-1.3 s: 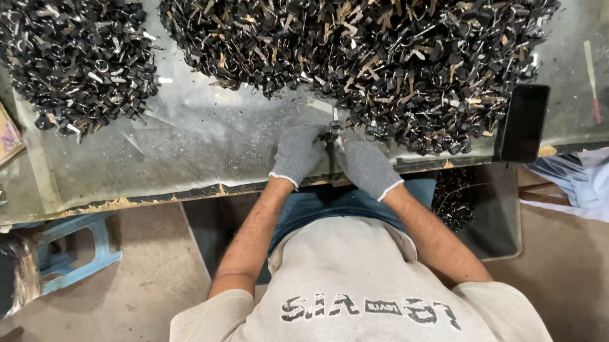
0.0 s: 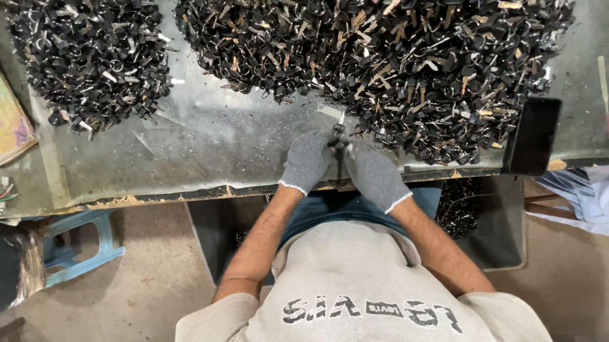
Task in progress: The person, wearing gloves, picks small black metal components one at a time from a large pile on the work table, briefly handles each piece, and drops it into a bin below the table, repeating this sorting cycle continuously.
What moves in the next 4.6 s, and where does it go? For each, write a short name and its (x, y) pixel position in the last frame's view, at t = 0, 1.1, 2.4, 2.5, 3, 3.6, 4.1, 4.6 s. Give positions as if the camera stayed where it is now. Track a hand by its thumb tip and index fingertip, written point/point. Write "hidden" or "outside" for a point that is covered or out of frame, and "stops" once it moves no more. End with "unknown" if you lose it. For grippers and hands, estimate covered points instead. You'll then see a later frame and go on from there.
left hand: (328, 149)/(331, 138) (331, 159)/(330, 155) (334, 143)/(339, 135) (359, 126)/(360, 108) (333, 147)/(335, 130) (333, 150)/(337, 142) stops
right hand: (347, 158)/(350, 153) (347, 168)/(356, 171) (357, 176)/(360, 138) (355, 172)/(360, 136) (351, 169)/(356, 154) (351, 159)/(361, 131) (359, 160)/(362, 137) (355, 158)/(356, 154)

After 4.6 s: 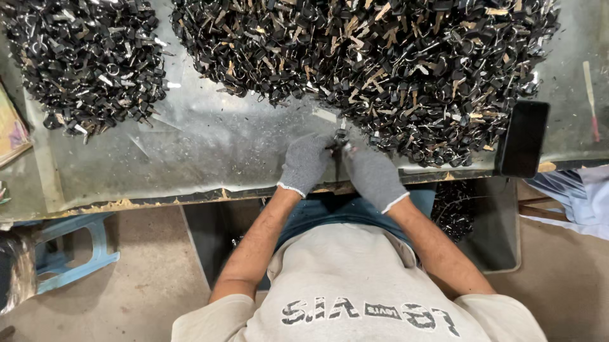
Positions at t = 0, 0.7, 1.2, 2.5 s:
black-headed keys on a ring: (341, 136) (337, 151) (335, 145) hidden
left hand: (327, 151)/(331, 145) (328, 157)/(324, 156) (321, 151)/(324, 125) (345, 137)/(346, 121)
right hand: (350, 161)/(351, 157) (346, 168)/(352, 159) (346, 176)/(351, 160) (353, 175)/(358, 147)

